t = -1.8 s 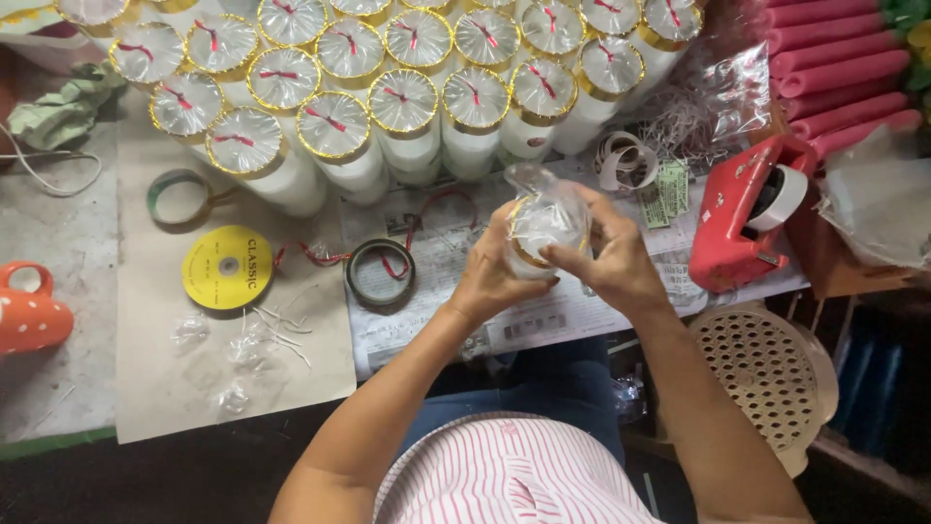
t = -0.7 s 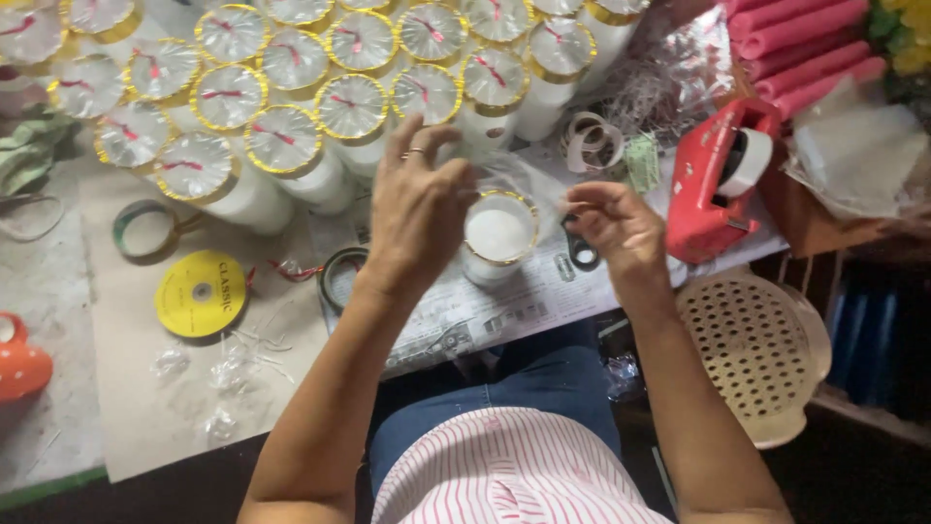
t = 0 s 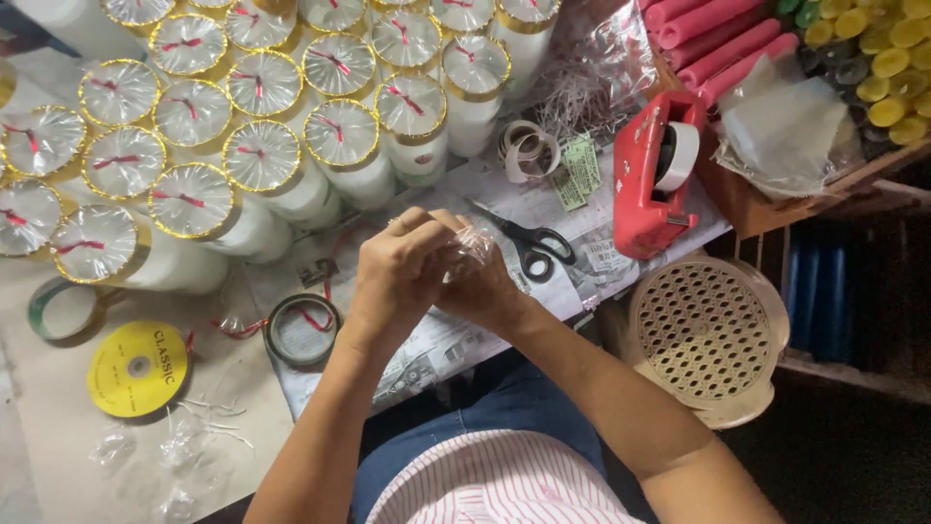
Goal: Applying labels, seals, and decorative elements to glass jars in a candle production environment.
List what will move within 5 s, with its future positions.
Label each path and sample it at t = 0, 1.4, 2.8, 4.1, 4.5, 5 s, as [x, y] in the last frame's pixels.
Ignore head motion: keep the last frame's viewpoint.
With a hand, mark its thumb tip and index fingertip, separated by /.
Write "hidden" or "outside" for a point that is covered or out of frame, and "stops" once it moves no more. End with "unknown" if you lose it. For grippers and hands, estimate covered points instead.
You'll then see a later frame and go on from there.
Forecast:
white candle jar in clear wrap: [460, 262] [433, 261] [433, 261] [446, 283] [453, 277] [457, 275]
white string: hidden hidden hidden [424, 184] [448, 201] [443, 221]
left hand: [457, 244]/[456, 251] [303, 308]/[286, 279] [439, 323]/[361, 224] [468, 259]/[462, 242] [457, 249]/[454, 258] [459, 249]/[455, 258]
right hand: [413, 257]/[421, 243] outside [505, 303]/[510, 240] [431, 251]/[428, 244] [459, 244]/[457, 233] [452, 218]/[462, 250]

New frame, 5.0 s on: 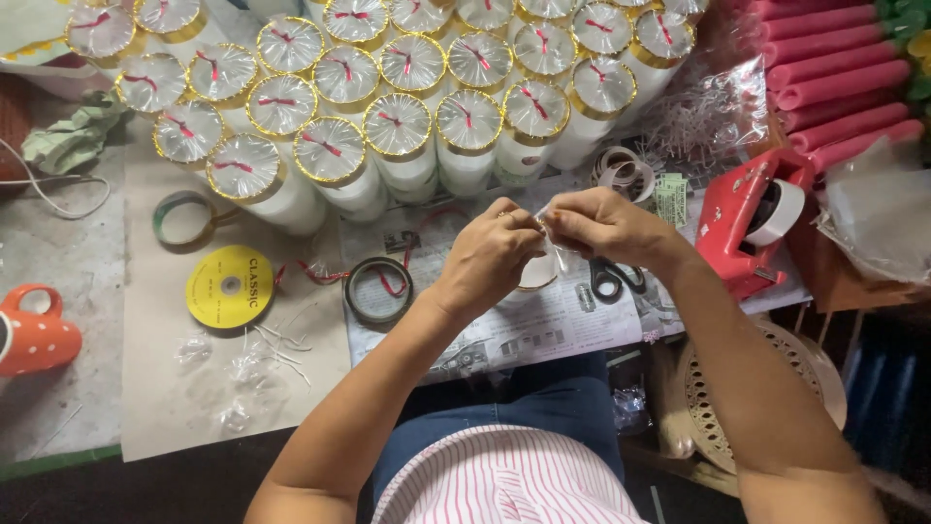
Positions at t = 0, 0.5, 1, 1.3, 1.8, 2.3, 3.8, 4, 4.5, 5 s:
white candle jar in clear wrap: [537, 271] [538, 263] [531, 262] [529, 260] [640, 312] [678, 421] [526, 275] [538, 274] [726, 415] [538, 303]
white string: [541, 217] [540, 212] [543, 233] [551, 234] [656, 219] [754, 341] [494, 225] [514, 212] [551, 248] [597, 292]
left hand: [546, 247]/[541, 254] [541, 249]/[533, 253] [535, 244]/[532, 251] [535, 236]/[535, 242] [675, 295]/[696, 294] [736, 395]/[734, 427] [527, 254]/[542, 255] [548, 250]/[558, 257] [795, 352]/[800, 364] [560, 282]/[585, 286]
right hand: [555, 215]/[554, 246] [563, 218]/[559, 218] [565, 232]/[560, 236] [565, 260]/[563, 274] [574, 321]/[568, 350] [627, 329]/[607, 299] [612, 277]/[600, 296] [585, 315]/[574, 321] [635, 302]/[630, 313] [641, 289]/[631, 308]

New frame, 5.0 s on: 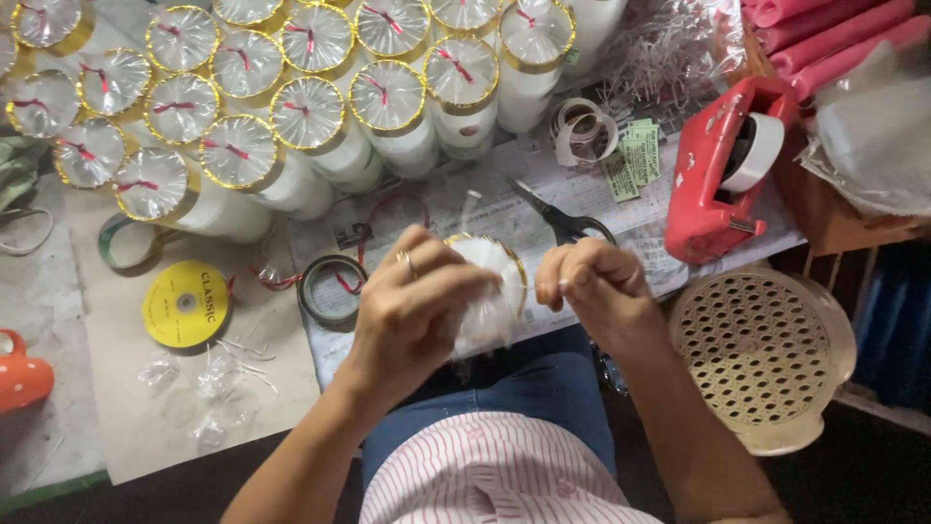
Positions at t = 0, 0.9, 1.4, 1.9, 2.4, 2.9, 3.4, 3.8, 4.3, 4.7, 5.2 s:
white candle jar in clear wrap: [483, 294] [481, 232] stops
black scissors: [564, 221] [564, 221] [564, 221] [564, 221] [564, 221] [564, 221] [564, 221] [564, 221] [564, 221] [560, 229] [592, 292]
white string: [521, 287] [481, 243] [471, 259] [452, 230] [434, 203] [436, 205] [438, 206] [470, 231] [461, 236] [464, 210] [490, 154]
left hand: [465, 287]/[498, 286] [466, 211]/[459, 209] [481, 199]/[466, 204] [432, 233]/[421, 242] [439, 219]/[444, 214] [426, 211]/[436, 205] [427, 223]/[435, 227] [453, 286]/[454, 292] [437, 264]/[441, 265] [439, 207]/[441, 212] [474, 171]/[460, 181]
right hand: [577, 274]/[571, 295] [502, 269]/[496, 289] [451, 305]/[455, 319] [393, 234]/[391, 246] [426, 185]/[439, 199] [427, 173]/[431, 183] [445, 185]/[456, 185] [476, 162]/[487, 168] [549, 182]/[551, 180] [583, 243]/[574, 222] [602, 338]/[586, 286]

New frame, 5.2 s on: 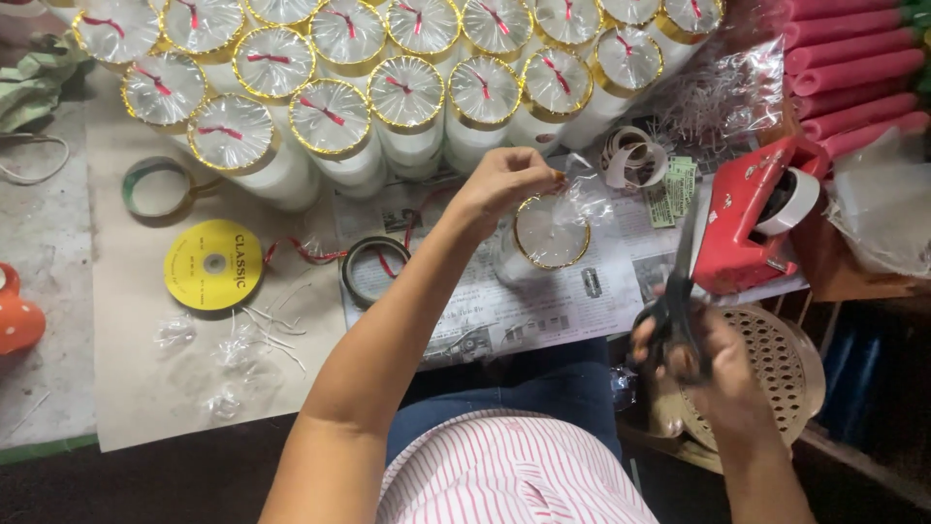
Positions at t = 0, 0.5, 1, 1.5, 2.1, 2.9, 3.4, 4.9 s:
black scissors: [676, 303] [573, 280] [642, 250] [621, 231] [630, 235] stops
white string: [575, 163] [535, 209] hidden hidden hidden hidden hidden hidden
red ribbon: [335, 258] [335, 258] [335, 258] [438, 181] [428, 260] [469, 274] [508, 262] [532, 278]
dark tape roll: [374, 271] [374, 271] [374, 271] [374, 271] [374, 271] [396, 291] [401, 291] [381, 296]
left hand: [556, 177]/[539, 184] [526, 215]/[520, 219] [439, 285]/[435, 275] [426, 203]/[427, 201] [424, 310]/[425, 312] [384, 322]/[392, 325] [389, 278]/[386, 251] [530, 309]/[530, 268]
right hand: [677, 346]/[649, 299] [598, 307]/[553, 290] [646, 287]/[648, 247] [616, 271]/[618, 252] [477, 260]/[468, 260] [597, 229]/[583, 226] [613, 225]/[597, 226] [575, 250]/[566, 251]

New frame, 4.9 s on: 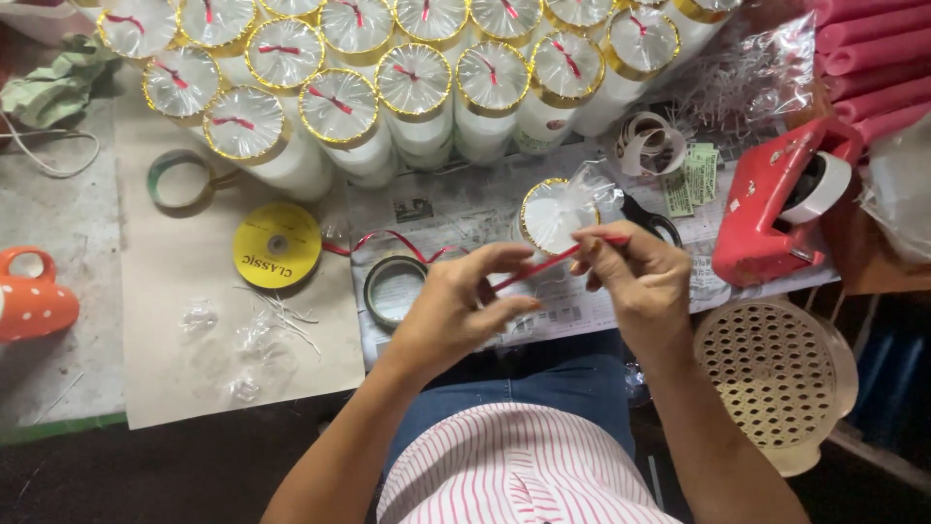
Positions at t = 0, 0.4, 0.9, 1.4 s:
red ribbon: [532, 268] [568, 238] [581, 193] [547, 196]
left hand: [536, 301]/[536, 259] [551, 239]/[548, 234] [553, 220]/[572, 216] [530, 188]/[537, 180]
right hand: [583, 241]/[573, 242] [596, 240]/[595, 243] [588, 191]/[588, 190] [556, 192]/[553, 198]

